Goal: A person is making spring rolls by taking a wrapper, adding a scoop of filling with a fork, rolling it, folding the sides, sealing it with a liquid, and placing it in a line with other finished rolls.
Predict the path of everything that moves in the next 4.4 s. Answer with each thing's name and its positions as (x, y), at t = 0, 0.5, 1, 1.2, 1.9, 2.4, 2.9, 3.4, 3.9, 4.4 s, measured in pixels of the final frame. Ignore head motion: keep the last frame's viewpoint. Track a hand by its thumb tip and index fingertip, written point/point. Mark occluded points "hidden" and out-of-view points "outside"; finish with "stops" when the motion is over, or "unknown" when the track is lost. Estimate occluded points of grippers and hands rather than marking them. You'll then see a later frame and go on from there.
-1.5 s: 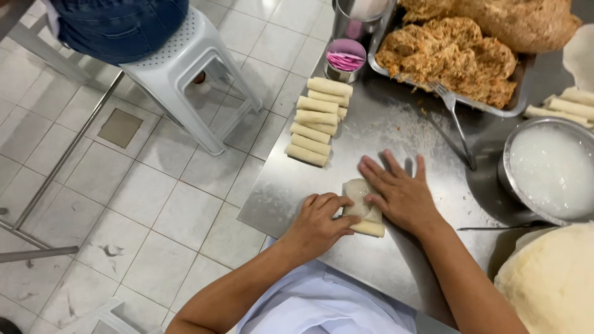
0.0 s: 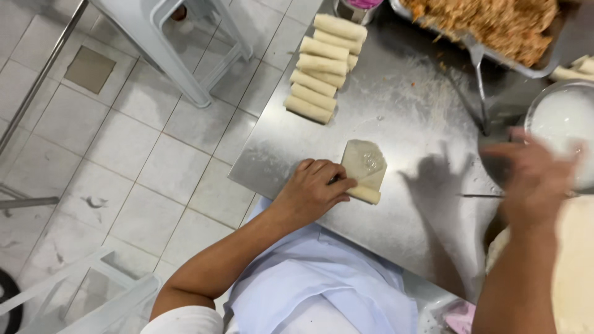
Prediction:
spring roll: (362, 188) (363, 185) (362, 184) (363, 184) (369, 171) (372, 153) (373, 145) (373, 156) (350, 118) (314, 70)
left hand: (351, 201)/(353, 189) (355, 197)/(354, 184) (349, 196)/(354, 183) (349, 197)/(354, 184) (358, 181)/(356, 167) (357, 153)/(361, 149) (360, 151)/(364, 143) (363, 166)/(373, 142) (341, 124)/(345, 108) (327, 130)/(321, 123)
right hand: (539, 166)/(492, 156) (369, 174)/(363, 138) (382, 171)/(375, 146) (387, 194)/(378, 165) (373, 190)/(384, 175) (382, 164)/(388, 156) (381, 162)/(385, 145) (364, 175)/(385, 134) (410, 174)/(443, 131) unknown

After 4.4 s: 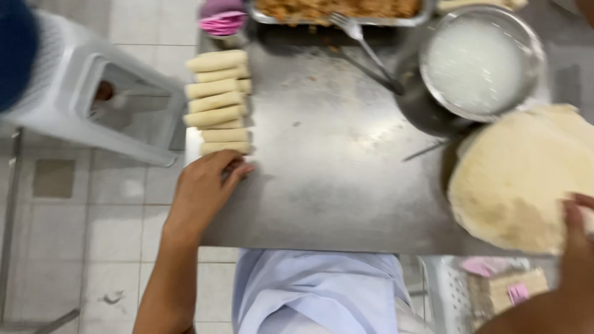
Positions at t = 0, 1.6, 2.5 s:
bunch of round wrappers: hidden (575, 219) (264, 220)
left hand: (243, 167)/(237, 162) (316, 240)/(323, 223) (225, 202)/(276, 169)

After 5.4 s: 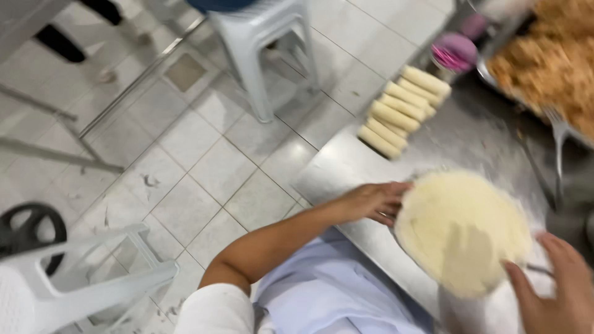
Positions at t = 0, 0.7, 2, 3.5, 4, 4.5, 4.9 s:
thin spring roll wrapper: (461, 232) (475, 229) (423, 220) (402, 220) (400, 198) (446, 214) (437, 211)
bunch of round wrappers: (463, 230) (495, 228) (460, 211) (473, 238) (529, 279) outside outside
thin bunch of round wrappers: hidden hidden hidden hidden (391, 196) (438, 212) (428, 208)
left hand: (395, 196)/(409, 189) (416, 220)/(423, 220) (403, 204)/(403, 205) (399, 193)/(396, 185) (393, 191)/(391, 204) (402, 160)/(410, 152) (386, 235)/(388, 235)
right hand: (503, 275)/(541, 243) (426, 223)/(420, 227) (424, 238)/(444, 210) (488, 240)/(486, 235) unknown

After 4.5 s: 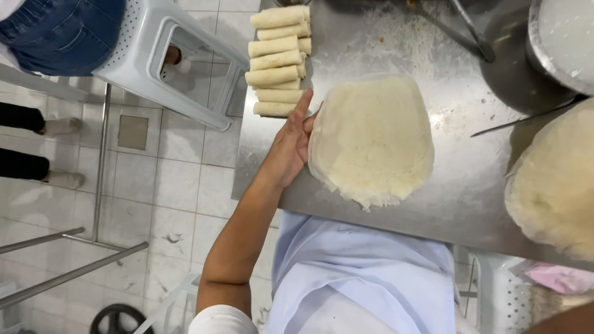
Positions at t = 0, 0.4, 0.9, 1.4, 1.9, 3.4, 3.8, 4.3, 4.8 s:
thin spring roll wrapper: (371, 141) (365, 141) (356, 144) (356, 139) (348, 191) (333, 163) (342, 194) (360, 136) (358, 139)
thin bunch of round wrappers: (373, 137) (366, 137) (353, 138) (353, 135) (360, 138) outside outside stops
metal fork: (466, 20) (466, 20) (466, 20) (466, 20) (466, 20) (466, 20) (466, 20) (466, 20) outside
left hand: (293, 119)/(309, 99) (328, 194)/(337, 189) (340, 194)/(330, 191) (330, 191)/(332, 187) (332, 184)/(320, 166) (310, 154)/(318, 151) (349, 165)/(359, 152) (314, 159)/(320, 158) (365, 218)/(363, 187)

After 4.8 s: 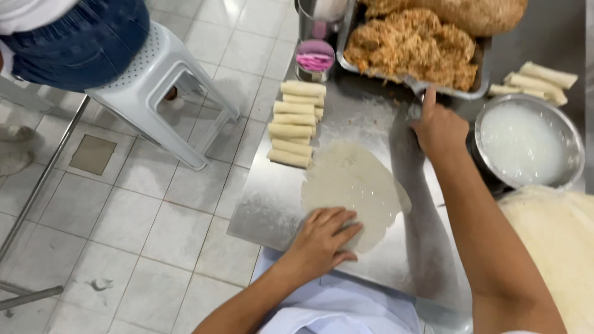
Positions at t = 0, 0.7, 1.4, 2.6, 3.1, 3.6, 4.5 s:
thin spring roll wrapper: (353, 193) (353, 193) (353, 193) (353, 193) (353, 193) (351, 173) (353, 175)
metal fork: (425, 97) (447, 65) (443, 84) (374, 195) (417, 87) (418, 113) (418, 113)
left hand: (356, 262)/(359, 233) (355, 248)/(354, 245) (352, 246)/(352, 242) (339, 214)/(337, 215) (344, 225)/(339, 216) (356, 209)/(347, 207) (341, 211)/(337, 203)
right hand: (428, 127)/(434, 98) (471, 91)/(448, 80) (450, 98)/(432, 88) (394, 197)/(377, 195) (437, 128)/(423, 97) (358, 211)/(373, 210) (347, 209)/(346, 201)

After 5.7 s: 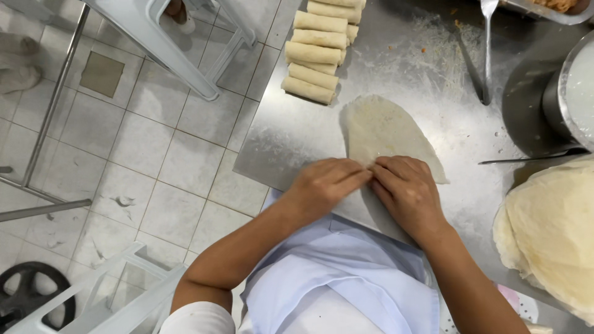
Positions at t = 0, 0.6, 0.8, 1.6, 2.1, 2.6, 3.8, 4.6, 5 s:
thin spring roll wrapper: (385, 144) (377, 145) (375, 146) (376, 133) (373, 167) (362, 160) (371, 163) (378, 143) (379, 145)
left hand: (365, 181)/(372, 174) (367, 186)/(376, 174) (366, 183)/(372, 172) (368, 152)/(374, 147) (353, 179)/(368, 180) (358, 182)/(360, 172) (359, 175)/(361, 160) (366, 143)/(371, 143) (374, 158)/(382, 135)
right hand: (370, 183)/(369, 170) (379, 183)/(377, 169) (380, 182)/(377, 174) (387, 155)/(388, 145) outside/(577, 116) (364, 180)/(359, 138) (379, 189)/(381, 173) (394, 160)/(392, 145) (380, 167)/(391, 131)

